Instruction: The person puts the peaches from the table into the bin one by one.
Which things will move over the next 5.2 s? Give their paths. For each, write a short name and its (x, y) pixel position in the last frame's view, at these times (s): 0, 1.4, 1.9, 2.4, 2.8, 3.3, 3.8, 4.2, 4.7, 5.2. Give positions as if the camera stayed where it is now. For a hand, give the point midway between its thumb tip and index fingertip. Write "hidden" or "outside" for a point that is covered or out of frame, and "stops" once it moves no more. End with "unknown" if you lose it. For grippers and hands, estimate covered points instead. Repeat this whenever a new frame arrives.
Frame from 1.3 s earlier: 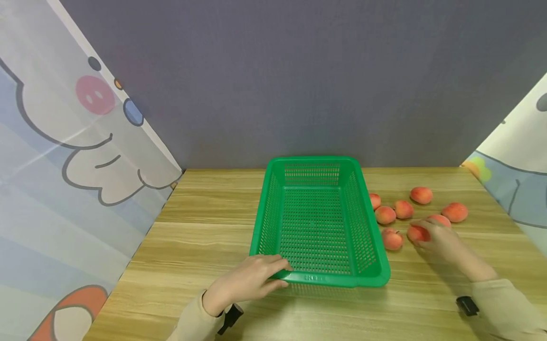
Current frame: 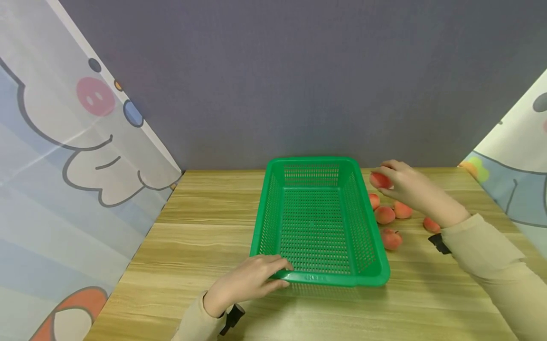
red-orange peach: (380, 180) (306, 174) (292, 180) (289, 184) (286, 186) (285, 189) stops
right hand: (381, 183) (306, 177) (290, 182) (287, 185) (283, 186) (282, 190) (282, 190) (281, 188) stops

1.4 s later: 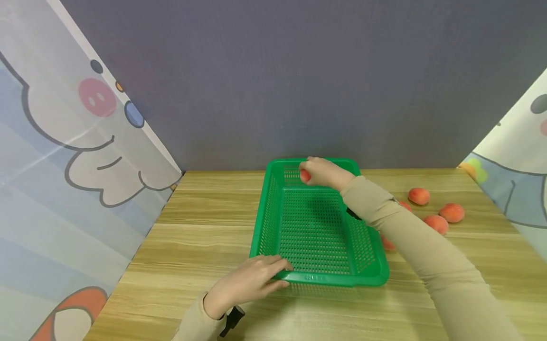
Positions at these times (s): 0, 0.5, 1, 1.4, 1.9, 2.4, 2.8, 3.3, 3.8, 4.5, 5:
red-orange peach: (305, 175) (291, 180) (289, 185) (286, 186) (284, 189) stops
right hand: (305, 178) (290, 182) (286, 186) (283, 187) (282, 191) (282, 191) (281, 189) (277, 185) (278, 186) (289, 188) (317, 181)

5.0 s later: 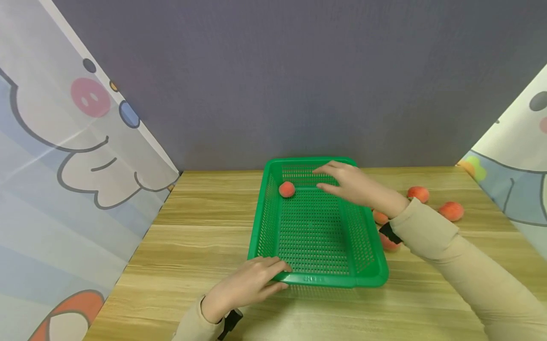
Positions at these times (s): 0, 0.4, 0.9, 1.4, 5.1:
right hand: (316, 181) (347, 180) (373, 190) (389, 209) unknown

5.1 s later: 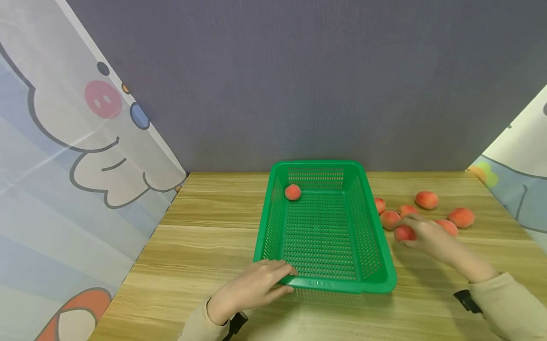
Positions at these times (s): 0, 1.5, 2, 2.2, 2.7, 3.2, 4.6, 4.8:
red-orange peach: hidden (394, 197) (376, 188) (367, 185) (339, 183) (318, 184) (290, 196) (289, 197)

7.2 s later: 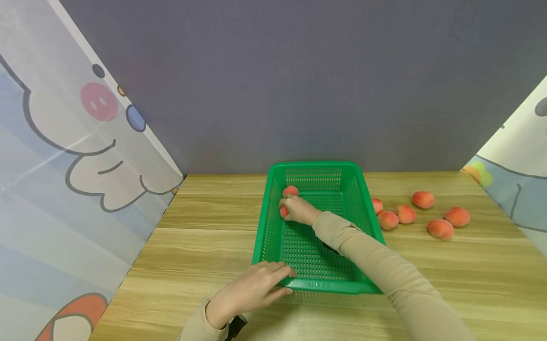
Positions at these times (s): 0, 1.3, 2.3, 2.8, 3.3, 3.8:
right hand: (281, 216) (280, 213) (282, 204) (294, 197) (314, 188) (343, 181)

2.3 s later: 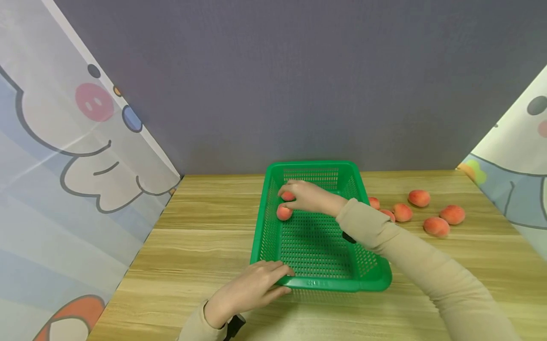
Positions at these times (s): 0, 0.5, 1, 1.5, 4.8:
right hand: (279, 203) (291, 196) (311, 187) (340, 180) unknown

